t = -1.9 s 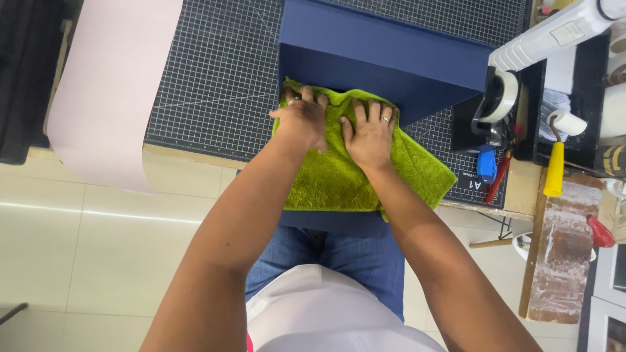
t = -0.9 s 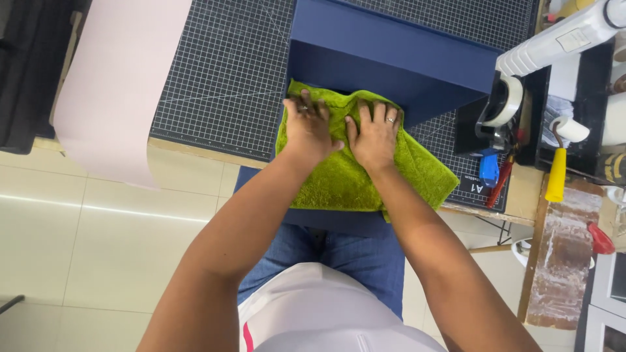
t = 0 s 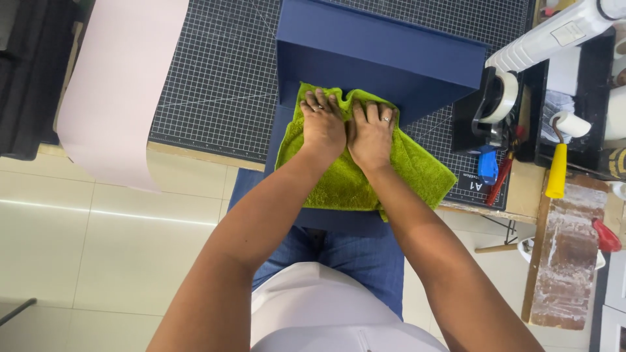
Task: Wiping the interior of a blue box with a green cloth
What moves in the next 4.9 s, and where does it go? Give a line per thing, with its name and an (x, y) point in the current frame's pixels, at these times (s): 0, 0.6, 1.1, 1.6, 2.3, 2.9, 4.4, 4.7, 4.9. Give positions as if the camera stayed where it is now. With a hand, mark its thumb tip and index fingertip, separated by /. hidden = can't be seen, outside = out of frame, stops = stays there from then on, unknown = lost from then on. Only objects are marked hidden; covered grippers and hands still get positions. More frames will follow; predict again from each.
left hand: (347, 121)/(331, 97) (334, 135)/(316, 95) (335, 134)/(307, 102) (328, 128)/(307, 115) (337, 129)/(309, 108) (341, 127)/(336, 99) (324, 151)/(305, 109) stops
right hand: (350, 121)/(355, 102) (352, 118)/(355, 101) (353, 117)/(356, 99) (336, 126)/(334, 99) (353, 116)/(354, 98) (355, 121)/(356, 101) (332, 139)/(325, 116) (357, 137)/(349, 118) (370, 135)/(361, 122)

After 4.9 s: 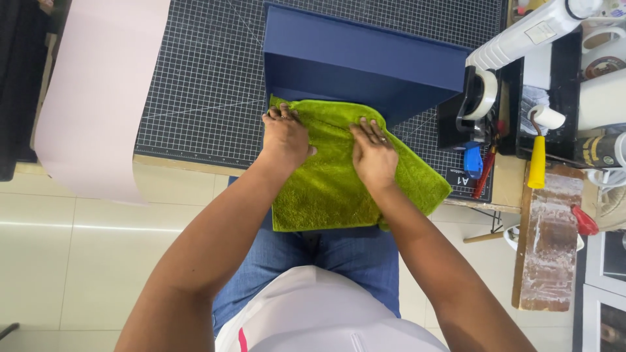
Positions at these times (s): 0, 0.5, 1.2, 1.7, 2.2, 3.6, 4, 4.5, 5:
green cloth: (342, 169) (344, 170) (342, 171) (345, 171) (354, 171) (336, 168) (329, 168) (331, 169) (339, 170)
left hand: (314, 152)/(292, 116) (315, 152)/(292, 118) (310, 158)/(291, 119) (337, 157)/(307, 122) (346, 142)/(334, 124) (312, 145)/(296, 116) (304, 132)/(293, 115) (302, 140)/(292, 117) (309, 149)/(294, 116)
right hand: (359, 138)/(349, 126) (358, 136)/(356, 127) (347, 134)/(352, 123) (350, 134)/(354, 125) (354, 136)/(356, 127) (350, 138)/(350, 128) (325, 146)/(323, 126) (324, 144)/(325, 129) (355, 137)/(357, 126)

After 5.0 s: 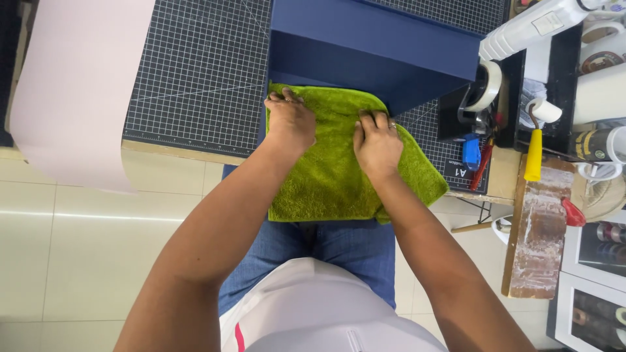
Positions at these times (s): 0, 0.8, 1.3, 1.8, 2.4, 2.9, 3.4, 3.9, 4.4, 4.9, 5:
green cloth: (341, 159) (359, 164) (349, 163) (341, 160) (342, 159) (343, 159) (342, 159) (341, 159) (344, 159) stops
left hand: (310, 137)/(295, 103) (347, 122)/(338, 111) (337, 141)/(317, 105) (322, 142)/(304, 105) (316, 159)/(302, 104) (317, 158)/(299, 106) (318, 151)/(299, 113) (318, 153)/(299, 111) (318, 147)/(304, 111) stops

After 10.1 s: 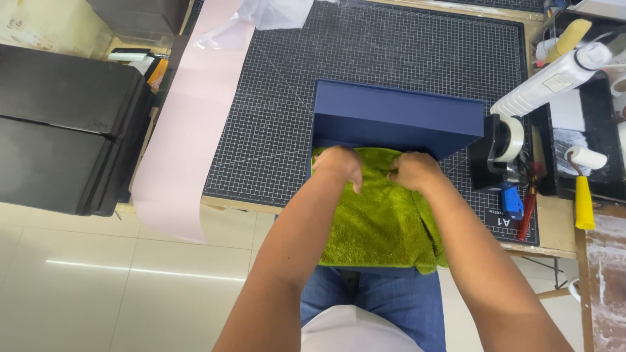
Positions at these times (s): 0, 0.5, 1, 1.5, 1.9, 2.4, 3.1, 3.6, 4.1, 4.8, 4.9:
left hand: (357, 191)/(348, 168) (359, 199)/(348, 177) (362, 196)/(350, 175) (357, 198)/(347, 178) (355, 189)/(349, 170) (354, 192)/(348, 173) (353, 190)/(339, 172) (338, 174)/(335, 170) (336, 171)/(337, 155) (334, 174)/(336, 157) (334, 176)/(337, 156)
right hand: (386, 174)/(393, 167) (388, 175)/(394, 168) (388, 177)/(394, 168) (389, 176)/(393, 166) (384, 174)/(392, 166) (386, 175)/(393, 167) (387, 177)/(395, 167) (388, 178)/(395, 168) (392, 177)/(389, 178) (374, 181)/(368, 176) (383, 182)/(374, 177)

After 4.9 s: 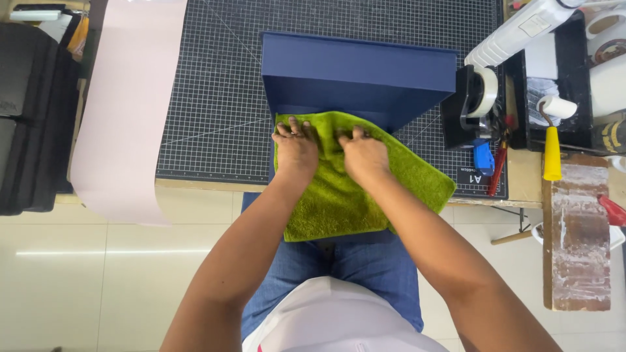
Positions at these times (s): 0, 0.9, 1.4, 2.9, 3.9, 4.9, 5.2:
green cloth: (348, 179) (368, 183) (362, 181) (347, 173) (349, 169) (356, 168) (348, 169)
left hand: (301, 148)/(303, 125) (351, 143)/(345, 131) (328, 149)/(332, 128) (307, 128)/(301, 132) (311, 130)/(305, 115) (323, 138)/(323, 116) (311, 141)/(301, 118)
right hand: (352, 151)/(344, 146) (373, 144)/(363, 144) (370, 144)/(361, 142) (348, 140)/(349, 144) (349, 133)/(352, 117) stops

